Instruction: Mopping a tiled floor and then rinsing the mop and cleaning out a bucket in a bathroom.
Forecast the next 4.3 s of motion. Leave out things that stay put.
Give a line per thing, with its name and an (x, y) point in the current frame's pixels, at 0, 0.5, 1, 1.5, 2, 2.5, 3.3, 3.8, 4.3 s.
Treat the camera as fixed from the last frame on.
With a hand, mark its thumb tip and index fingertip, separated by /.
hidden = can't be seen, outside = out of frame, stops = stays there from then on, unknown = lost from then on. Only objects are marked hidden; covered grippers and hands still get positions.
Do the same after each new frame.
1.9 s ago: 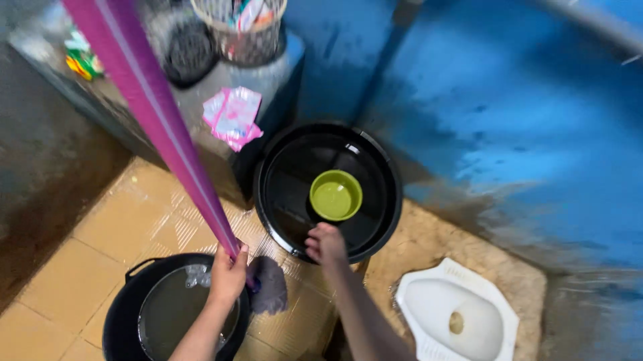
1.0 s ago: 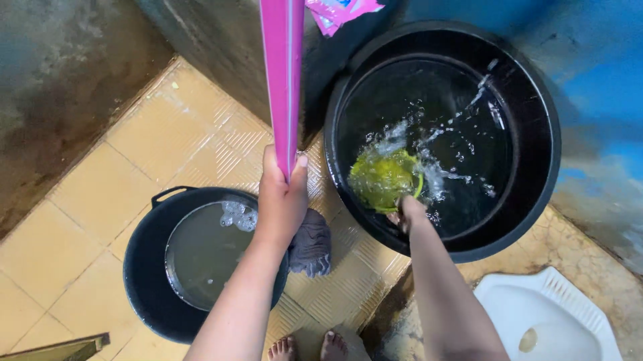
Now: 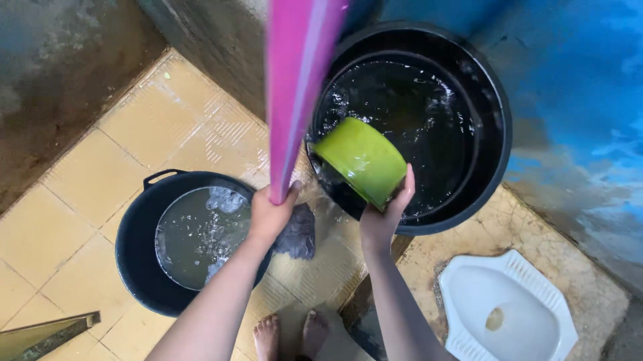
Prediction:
pink-handled mop: (279, 186) (216, 141) (186, 247) (238, 166) (264, 159) (218, 219) (258, 201) (222, 261) (220, 257)
green plastic water dipper: (360, 160) (405, 182) (412, 177) (428, 174) (365, 164) (378, 156) (373, 165) (366, 162) (418, 169)
left hand: (297, 186)/(289, 198) (265, 123)/(254, 161) (252, 218)/(248, 247) (268, 161)/(267, 181) (285, 153)/(281, 175) (252, 201)/(249, 222) (279, 190)/(279, 208) (259, 243)/(261, 261) (257, 239)/(255, 258)
right hand: (369, 194)/(407, 167) (403, 224)/(450, 191) (413, 215)/(454, 189) (417, 202)/(461, 190) (378, 191)/(371, 182) (394, 178)/(417, 154) (384, 193)/(381, 183) (375, 189)/(404, 160) (403, 200)/(445, 177)

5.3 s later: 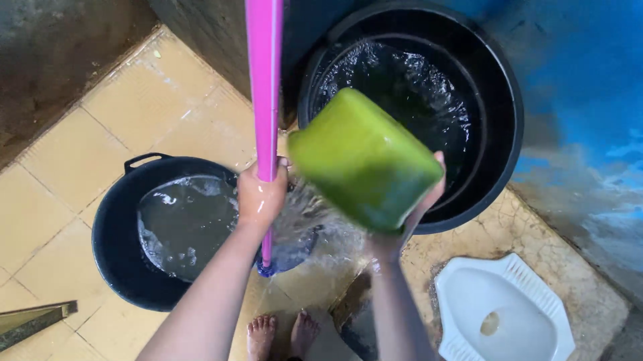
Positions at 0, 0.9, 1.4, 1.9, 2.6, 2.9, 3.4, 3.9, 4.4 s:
pink-handled mop: (266, 165) (273, 182) (266, 184) (322, 224) outside outside hidden hidden hidden
green plastic water dipper: (364, 160) (376, 140) (386, 142) (429, 83) (429, 83) (429, 83) hidden hidden hidden
left hand: (283, 164)/(284, 166) (281, 183)/(285, 178) (280, 190)/(287, 186) (332, 263)/(334, 247) outside/(427, 359) outside unknown
right hand: (375, 178)/(430, 157) (374, 178)/(371, 165) (389, 165)/(447, 137) (406, 243)/(436, 274) unknown

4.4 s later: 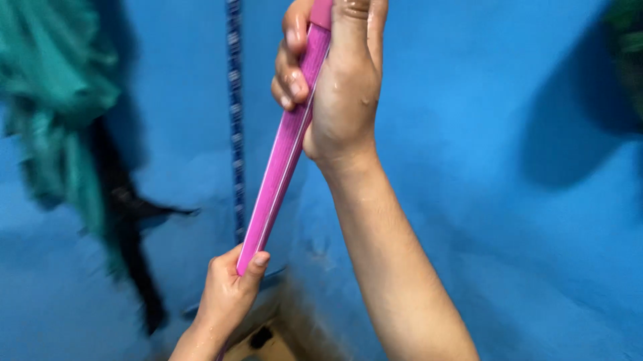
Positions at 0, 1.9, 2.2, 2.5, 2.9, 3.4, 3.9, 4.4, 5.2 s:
pink-handled mop: (251, 251) (433, 183) (430, 172) (430, 169) (434, 173) (448, 185) (448, 185) hidden hidden
left hand: (267, 252)/(259, 271) (506, 52)/(502, 34) (492, 66)/(489, 51) (496, 56)/(489, 42) (498, 61)/(490, 52) (479, 123)/(476, 123) (468, 304)/(468, 302) outside unknown

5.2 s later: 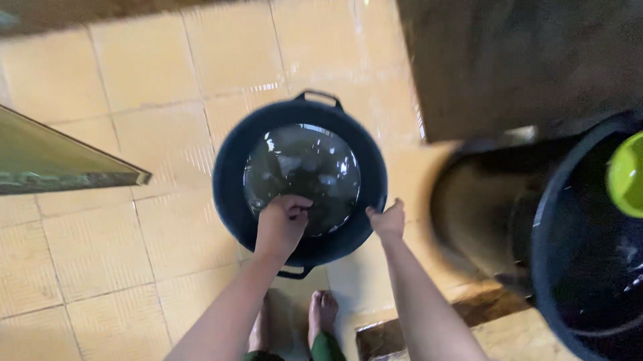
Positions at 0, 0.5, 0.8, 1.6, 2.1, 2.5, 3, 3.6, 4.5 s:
green plastic water dipper: (629, 175) (629, 175) (629, 175) (629, 175) (629, 175) (629, 175) (619, 213) (541, 189) (553, 159)
black two-handled bucket: (299, 183) (304, 181) (319, 178) (370, 192) (339, 193) (338, 191) (412, 145) (432, 200) (422, 168)
left hand: (304, 214)/(308, 203) (312, 220)/(316, 212) (327, 211)/(332, 204) (361, 214)/(365, 207) (347, 204)/(354, 194) (336, 191)/(332, 201) (389, 149)/(391, 152) (421, 173)/(409, 178) (428, 214)/(425, 202)
right hand: (368, 208)/(395, 201) (374, 209)/(381, 205) (388, 193)/(392, 194) (427, 171)/(434, 170) (355, 192)/(360, 188) (356, 210)/(356, 191) (615, 194)/(609, 195) (569, 226)/(569, 223) (590, 223)/(621, 212)

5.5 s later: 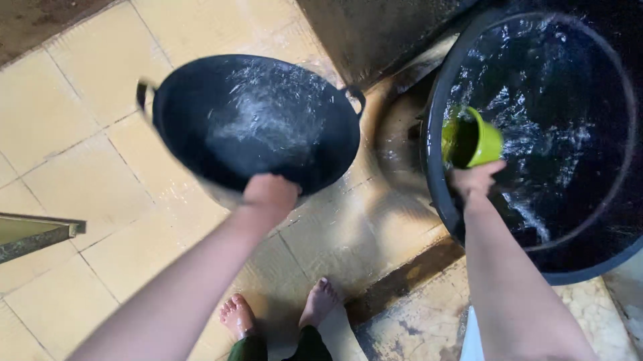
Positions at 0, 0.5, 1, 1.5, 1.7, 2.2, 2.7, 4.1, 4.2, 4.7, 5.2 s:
green plastic water dipper: (474, 138) (500, 119) (443, 67) (506, 72) (505, 91) (573, 205) stops
black two-handled bucket: (256, 130) (281, 153) (282, 155) (279, 163) (302, 191) (314, 292) outside outside outside outside outside
left hand: (286, 197)/(286, 201) (301, 169)/(319, 154) (331, 160)/(325, 151) (294, 167)/(267, 166) (288, 149)/(258, 161) (310, 207)/(267, 210) outside outside outside outside outside
right hand: (459, 173)/(502, 157) (472, 158)/(466, 145) (414, 127)/(503, 102) (471, 122)/(574, 127) (431, 137)/(510, 120) (378, 198)/(395, 181) outside outside outside outside unknown

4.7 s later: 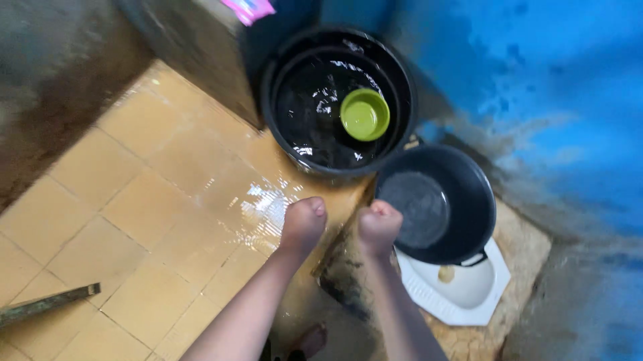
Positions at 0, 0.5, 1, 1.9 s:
left hand: (320, 211)/(316, 216) (113, 217)/(95, 228) outside outside
right hand: (368, 214)/(371, 222) (170, 206)/(170, 204) outside unknown

